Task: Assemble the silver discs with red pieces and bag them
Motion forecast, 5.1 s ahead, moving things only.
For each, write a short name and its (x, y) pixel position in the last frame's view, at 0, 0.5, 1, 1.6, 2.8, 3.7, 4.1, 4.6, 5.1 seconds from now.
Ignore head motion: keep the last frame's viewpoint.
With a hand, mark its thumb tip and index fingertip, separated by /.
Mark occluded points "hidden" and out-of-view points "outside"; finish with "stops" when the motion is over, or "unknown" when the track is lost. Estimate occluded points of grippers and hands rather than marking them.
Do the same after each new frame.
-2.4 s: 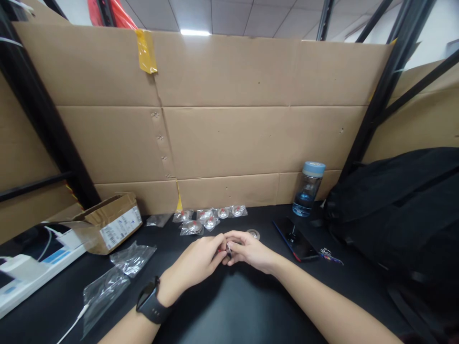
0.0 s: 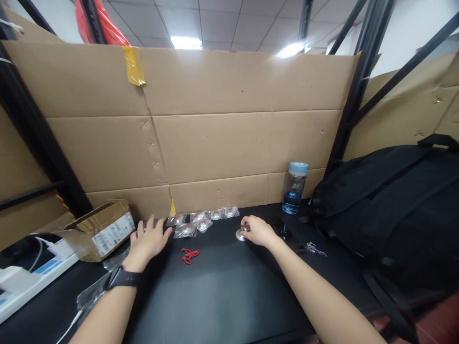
small clear plastic bag: hidden hidden (152, 223) (183, 217) (218, 258) (220, 254) (222, 249) stops
left hand: (170, 227)/(164, 220) (165, 234)/(161, 226) (167, 234)/(164, 228) (181, 218)/(183, 203) (210, 244)/(215, 231) (218, 265)/(229, 253) (207, 260)/(230, 258) (217, 256)/(223, 252) (209, 257)/(230, 256)

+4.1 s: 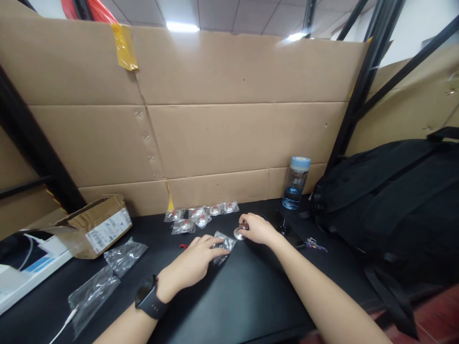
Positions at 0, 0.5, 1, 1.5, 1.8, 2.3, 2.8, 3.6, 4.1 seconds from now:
silver disc with red piece: (244, 226) (244, 226) (244, 226) (242, 230) (236, 229) (232, 240) stops
small clear plastic bag: (223, 247) (223, 246) (220, 246) (217, 241) (216, 240) (213, 238) stops
left hand: (207, 256)/(230, 254) (216, 252)/(223, 248) (209, 254)/(230, 253) (219, 263)/(232, 253) (221, 266)/(232, 252) (221, 261)/(227, 253) (219, 258)/(228, 255) (217, 263)/(227, 245) (217, 263)/(226, 247)
right hand: (241, 232)/(241, 226) (241, 232)/(241, 226) (240, 233)/(241, 227) (237, 236)/(238, 229) (231, 240)/(230, 230) (226, 254)/(225, 244) (228, 257)/(227, 248) (226, 256)/(224, 245) (224, 254)/(226, 243)

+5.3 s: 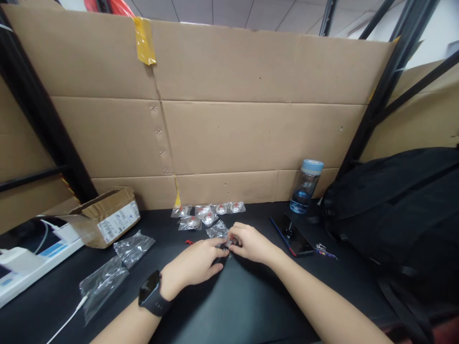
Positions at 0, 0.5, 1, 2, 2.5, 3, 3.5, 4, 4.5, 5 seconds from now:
small clear plastic bag: (219, 233) (219, 236) (222, 237) (227, 238) (227, 236) (227, 237) (226, 238) (227, 240) (229, 242) (228, 233)
left hand: (222, 266)/(233, 256) (219, 268)/(232, 258) (222, 270)/(234, 262) (223, 262)/(230, 252) (222, 242)/(223, 246) (220, 237)/(221, 241) (222, 241)/(222, 246) (221, 243)/(222, 248) (221, 244)/(223, 245) (219, 236)/(222, 239)
right hand: (233, 248)/(230, 243) (231, 241)/(228, 235) (230, 243)/(227, 235) (232, 242)/(228, 237) (230, 240)/(228, 240) (235, 252)/(228, 242) (232, 247)/(230, 249) (233, 239)/(232, 242) stops

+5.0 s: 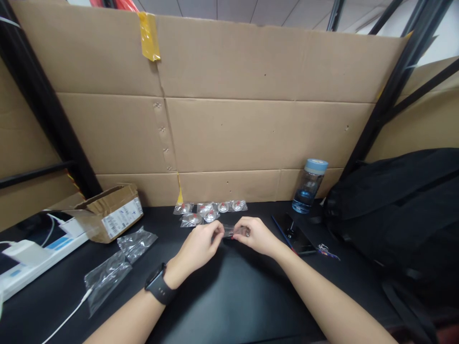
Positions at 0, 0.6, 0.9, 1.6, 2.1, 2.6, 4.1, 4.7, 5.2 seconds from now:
left hand: (221, 233)/(224, 236) (220, 231)/(223, 233) (218, 228)/(221, 231) (224, 232)/(224, 236) (225, 237)/(224, 241) (223, 236)/(222, 239) (231, 253)/(238, 236) (225, 249)/(234, 236) (224, 237)/(232, 237)
right hand: (234, 237)/(234, 235) (234, 231)/(234, 233) (237, 228)/(238, 230) (238, 235)/(239, 236) (236, 247)/(234, 244) (242, 237)/(242, 239) (235, 243)/(228, 230) (239, 243)/(229, 239) (233, 236)/(229, 237)

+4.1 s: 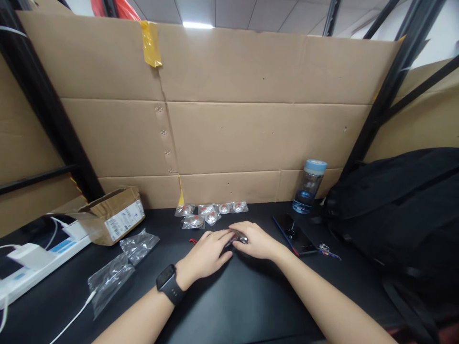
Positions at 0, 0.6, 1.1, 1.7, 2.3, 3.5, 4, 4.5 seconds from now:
left hand: (232, 254)/(239, 236) (227, 250)/(235, 236) (225, 237)/(233, 238) (224, 230)/(229, 231) (226, 245)/(234, 225) (206, 232)/(210, 228) (228, 238)/(228, 235) (227, 237)/(230, 237)
right hand: (236, 244)/(229, 230) (240, 244)/(230, 239) (234, 236)/(230, 238) (235, 241)/(231, 232) (233, 241)/(230, 234) (232, 240)/(228, 230) (232, 242)/(230, 236) (236, 233)/(236, 235)

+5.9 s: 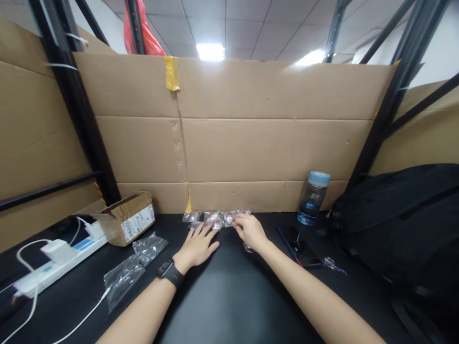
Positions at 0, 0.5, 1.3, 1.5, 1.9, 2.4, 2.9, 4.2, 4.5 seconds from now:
silver disc: (249, 247) (249, 247) (250, 246) (250, 245) (250, 245) (250, 244) (251, 246) (231, 236) (233, 236)
small red piece: hidden hidden (204, 248) (203, 252) (211, 253) (216, 245) (219, 247) (226, 236) (228, 238)
left hand: (218, 243)/(219, 230) (212, 244)/(215, 235) (204, 256)/(209, 247) (199, 258)/(206, 250) (209, 253)/(210, 255) (216, 245)/(215, 247) (218, 248)/(220, 250) (229, 239)/(231, 240) (229, 237)/(230, 239)
right hand: (236, 225)/(233, 228) (248, 248)/(239, 233) (252, 252)/(245, 245) (254, 251)/(246, 246) (254, 253)/(246, 244) (253, 257)/(244, 241) (256, 258)/(242, 244) (231, 248)/(230, 230) (230, 247)/(231, 229)

